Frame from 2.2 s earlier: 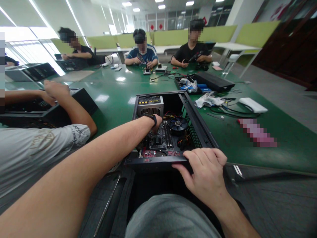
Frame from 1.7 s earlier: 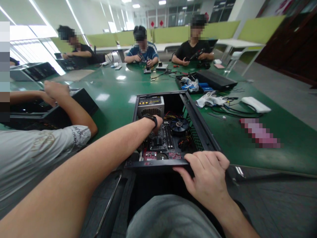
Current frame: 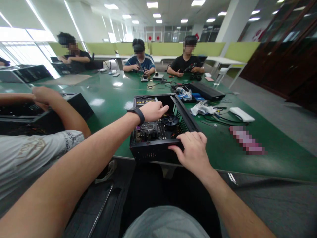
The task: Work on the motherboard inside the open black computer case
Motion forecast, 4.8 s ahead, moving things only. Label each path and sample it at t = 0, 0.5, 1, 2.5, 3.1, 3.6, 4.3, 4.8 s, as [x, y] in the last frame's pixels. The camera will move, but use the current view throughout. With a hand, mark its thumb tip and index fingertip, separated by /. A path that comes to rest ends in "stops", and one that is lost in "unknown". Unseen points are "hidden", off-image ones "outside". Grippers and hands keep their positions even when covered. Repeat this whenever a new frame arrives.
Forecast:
open black computer case: [161, 128] [155, 100] [154, 99] [166, 142] stops
left hand: [168, 107]/[161, 113] [148, 101]/[148, 108] [142, 103]/[141, 108] [150, 143]/[152, 133] stops
right hand: [171, 145]/[178, 142] [160, 104]/[165, 100] [157, 106]/[162, 102] [171, 171]/[177, 167] stops

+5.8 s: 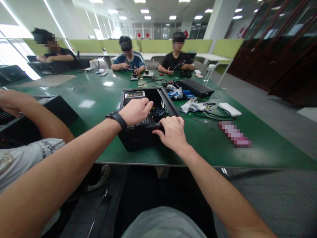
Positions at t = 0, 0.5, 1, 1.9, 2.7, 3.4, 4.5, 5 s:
open black computer case: [148, 119] [144, 97] [147, 107] [154, 142] [154, 142] [154, 142] [154, 142] [149, 115]
left hand: [153, 102]/[148, 110] [143, 103]/[139, 112] [138, 100]/[138, 103] [141, 142]/[144, 136] [141, 144]/[144, 136] [142, 145]/[144, 136] [155, 131]/[150, 127] [144, 102]/[142, 108]
right hand: [154, 130]/[161, 126] [150, 100]/[153, 95] [148, 117]/[154, 114] [164, 173]/[171, 169] [164, 173]/[170, 168] [164, 173]/[171, 169] [164, 172]/[171, 168] [155, 126]/[162, 122]

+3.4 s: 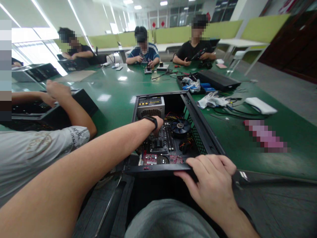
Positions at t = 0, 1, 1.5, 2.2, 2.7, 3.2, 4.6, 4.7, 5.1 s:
open black computer case: [170, 136] [169, 137] [164, 109] [158, 90] [164, 111] [170, 136] stops
left hand: [155, 139]/[158, 130] [169, 126]/[164, 122] [160, 95]/[157, 102] [152, 92]/[151, 97] [160, 103]/[158, 100] [158, 134]/[160, 127] [155, 136]/[157, 128] stops
right hand: [180, 169]/[187, 165] [180, 168]/[187, 165] [170, 121]/[177, 117] [164, 96]/[167, 90] [167, 126]/[174, 124] [179, 167]/[185, 164] stops

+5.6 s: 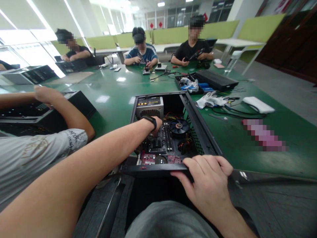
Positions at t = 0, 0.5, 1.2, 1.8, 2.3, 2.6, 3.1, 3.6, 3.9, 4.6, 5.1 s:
open black computer case: [168, 137] [168, 138] [159, 99] [158, 92] [164, 129] [167, 135] [168, 135] [168, 135] [167, 135] [166, 135] [165, 136]
left hand: [155, 137]/[156, 130] [165, 129]/[162, 126] [151, 91]/[150, 96] [149, 93]/[147, 97] [159, 120]/[158, 114] [157, 132]/[157, 129] [153, 138]/[155, 129] stops
right hand: [176, 169]/[184, 165] [177, 169]/[183, 165] [163, 107]/[169, 103] [158, 101]/[164, 97] [172, 153]/[179, 150] [175, 166]/[182, 163] stops

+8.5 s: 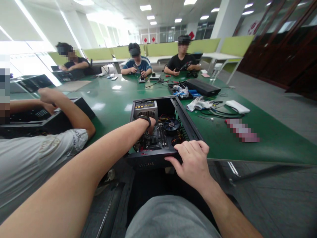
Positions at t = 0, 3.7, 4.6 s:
open black computer case: [162, 134] [158, 128] [152, 94]
right hand: [168, 156]/[176, 151] [167, 147]/[173, 143] [157, 98]/[159, 93]

